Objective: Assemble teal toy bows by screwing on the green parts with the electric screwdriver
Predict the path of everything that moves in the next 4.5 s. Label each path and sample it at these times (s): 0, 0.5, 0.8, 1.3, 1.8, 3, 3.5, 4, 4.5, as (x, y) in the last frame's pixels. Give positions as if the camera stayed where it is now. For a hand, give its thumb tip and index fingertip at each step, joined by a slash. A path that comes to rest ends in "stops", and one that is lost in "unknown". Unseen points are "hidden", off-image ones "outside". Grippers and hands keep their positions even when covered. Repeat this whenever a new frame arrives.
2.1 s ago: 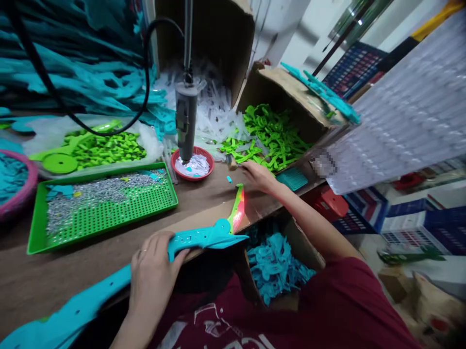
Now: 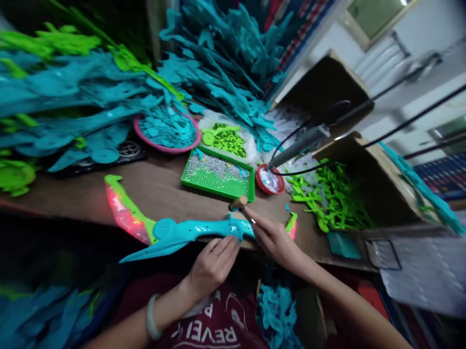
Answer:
teal toy bow with green tips: (211, 229) (210, 232) (214, 232) (201, 231) (219, 224) (218, 229) (207, 230) (166, 292) outside
hammer with black grip: (248, 215) (166, 200) (130, 179) (144, 177) (166, 187) stops
left hand: (232, 254)/(242, 246) (226, 247)/(228, 243) (231, 253)/(234, 248) (231, 253)/(238, 245) (249, 234)/(254, 220) (248, 234)/(251, 221) (231, 234)/(238, 216) (92, 292)/(79, 293) outside
right hand: (250, 227)/(240, 209) (169, 221)/(143, 202) (126, 192)/(111, 177) (160, 190)/(148, 181) (275, 179)/(275, 179) (265, 234)/(261, 233) (264, 236)/(259, 225) (253, 281)/(253, 285) (214, 284)/(196, 284)

